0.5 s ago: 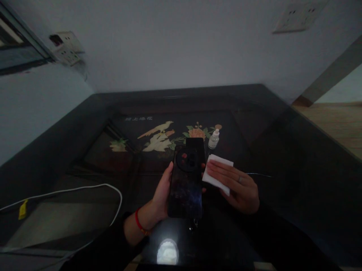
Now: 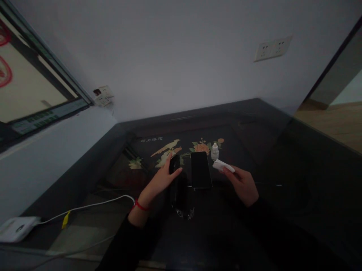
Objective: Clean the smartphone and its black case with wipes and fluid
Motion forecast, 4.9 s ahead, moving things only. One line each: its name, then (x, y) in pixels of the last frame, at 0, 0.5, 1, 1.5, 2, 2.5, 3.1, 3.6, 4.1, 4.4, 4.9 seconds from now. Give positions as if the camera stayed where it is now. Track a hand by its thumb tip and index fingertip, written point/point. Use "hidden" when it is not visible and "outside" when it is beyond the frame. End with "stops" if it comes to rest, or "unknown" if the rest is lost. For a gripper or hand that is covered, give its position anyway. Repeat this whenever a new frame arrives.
black phone case: (176, 172) (177, 163) (174, 166) stops
dark blue smartphone: (201, 170) (201, 170) (201, 170) (195, 173) (204, 195) (209, 202) (207, 200) (208, 203) (208, 200) (207, 197) (206, 193)
white folded wipe: (223, 166) (224, 165) (218, 164) (214, 166) (228, 160) (213, 171) (211, 174) (206, 178) (208, 174) (202, 187) (209, 173)
left hand: (182, 167)/(172, 153) (186, 162)/(174, 148) (188, 163)/(194, 162) (191, 167)/(195, 165) (198, 185)/(199, 171) (199, 183)/(210, 178) (195, 183)/(204, 176) stops
right hand: (223, 168)/(218, 167) (224, 164)/(219, 164) (220, 161)/(217, 161) (218, 162)/(211, 164) (227, 161)/(224, 157) (213, 182)/(203, 169) (212, 187)/(202, 173) (209, 188)/(199, 174) (208, 185)/(199, 175) (206, 193)/(196, 184) (208, 184)/(201, 175)

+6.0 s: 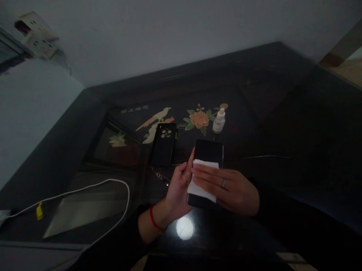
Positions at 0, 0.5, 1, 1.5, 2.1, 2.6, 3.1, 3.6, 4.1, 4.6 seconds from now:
dark blue smartphone: (206, 174) (204, 171) (197, 169) (194, 166) (198, 171) (197, 173) (197, 175) (197, 176) (201, 178) (203, 174)
white folded wipe: (204, 179) (201, 209) (209, 179) (205, 203) (211, 178) (226, 154) (227, 156) (232, 174) (237, 150) (235, 140)
left hand: (188, 164)/(198, 154) (186, 162)/(197, 153) (181, 160)/(191, 150) (179, 157)/(193, 147) (180, 161)/(190, 150) (181, 160)/(192, 149) (182, 160)/(195, 153) (181, 160)/(196, 153) (183, 160)/(205, 154) (184, 161)/(195, 148)
right hand: (206, 198)/(191, 185) (208, 212)/(193, 204) (210, 202)/(196, 187) (212, 209)/(198, 199) (216, 199)/(200, 180) (226, 165)/(212, 152) (228, 170)/(213, 154) (242, 193)/(215, 176) (247, 169)/(228, 146) (238, 150)/(228, 131)

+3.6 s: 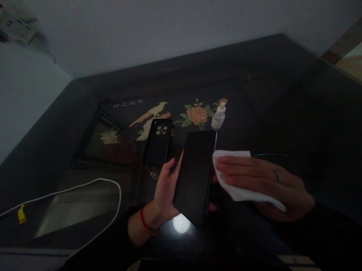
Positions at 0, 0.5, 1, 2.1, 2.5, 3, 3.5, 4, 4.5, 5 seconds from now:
dark blue smartphone: (196, 176) (200, 179) (203, 173) (201, 171) (205, 175) (207, 182) (209, 183) (209, 173) (201, 166) (195, 170)
white folded wipe: (238, 176) (244, 149) (240, 137) (208, 183) (206, 181) (226, 146) (229, 147) (201, 192) (205, 207) (244, 149)
left hand: (178, 158)/(195, 151) (180, 158)/(205, 153) (182, 159)/(194, 145) (184, 160)/(192, 144) (186, 163)/(197, 147) (191, 165)/(201, 148) (192, 166)/(205, 150) (186, 159)/(199, 150) (179, 156)/(192, 147) (178, 156)/(187, 146)
right hand: (250, 199)/(218, 179) (255, 170)/(235, 144) (243, 148)/(233, 127) (218, 197)/(199, 180) (211, 194)/(195, 179) (221, 163)/(208, 148) (224, 164)/(210, 149) (208, 201)/(192, 193) (211, 208)/(197, 202) (252, 164)/(228, 152)

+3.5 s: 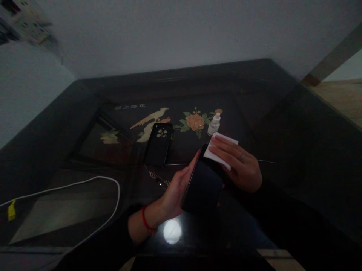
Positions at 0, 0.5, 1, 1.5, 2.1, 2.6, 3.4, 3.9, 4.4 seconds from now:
dark blue smartphone: (204, 181) (204, 173) (197, 167) (192, 170) (195, 166) (186, 177) (200, 182) stops
white folded wipe: (222, 150) (197, 187) (200, 201) (233, 152) (220, 155) (216, 165) (214, 148) (205, 159) (199, 166)
left hand: (190, 165)/(201, 153) (184, 159)/(196, 152) (178, 157)/(189, 150) (177, 157)/(186, 149) (190, 164)/(187, 147) (178, 160)/(199, 168) (186, 163)/(193, 149) (184, 161)/(195, 152) (180, 159)/(195, 151)
right hand: (217, 165)/(206, 150) (202, 195)/(189, 188) (205, 201)/(193, 196) (239, 164)/(220, 153) (224, 154)/(210, 159) (222, 163)/(206, 163) (217, 155)/(206, 144) (204, 171)/(195, 159) (200, 179)/(190, 168)

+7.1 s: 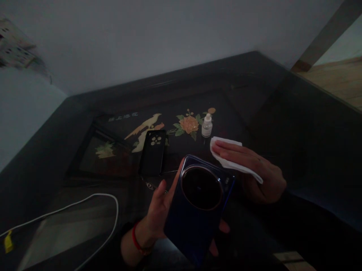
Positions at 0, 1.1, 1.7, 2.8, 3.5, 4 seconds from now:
dark blue smartphone: (199, 207) (189, 189) (183, 178) (194, 184) (186, 174) (190, 177)
white folded wipe: (230, 156) (218, 163) (201, 182) (191, 184) (178, 228) (210, 175)
left hand: (168, 177)/(199, 164) (168, 169)/(178, 152) (163, 165)/(167, 149) (170, 169)/(182, 156) (159, 161)/(174, 151) (163, 165)/(178, 152)
right hand: (239, 176)/(221, 154) (220, 176)/(204, 162) (204, 197)/(188, 184) (196, 200)/(179, 182) (183, 239)/(168, 230) (216, 189)/(196, 173)

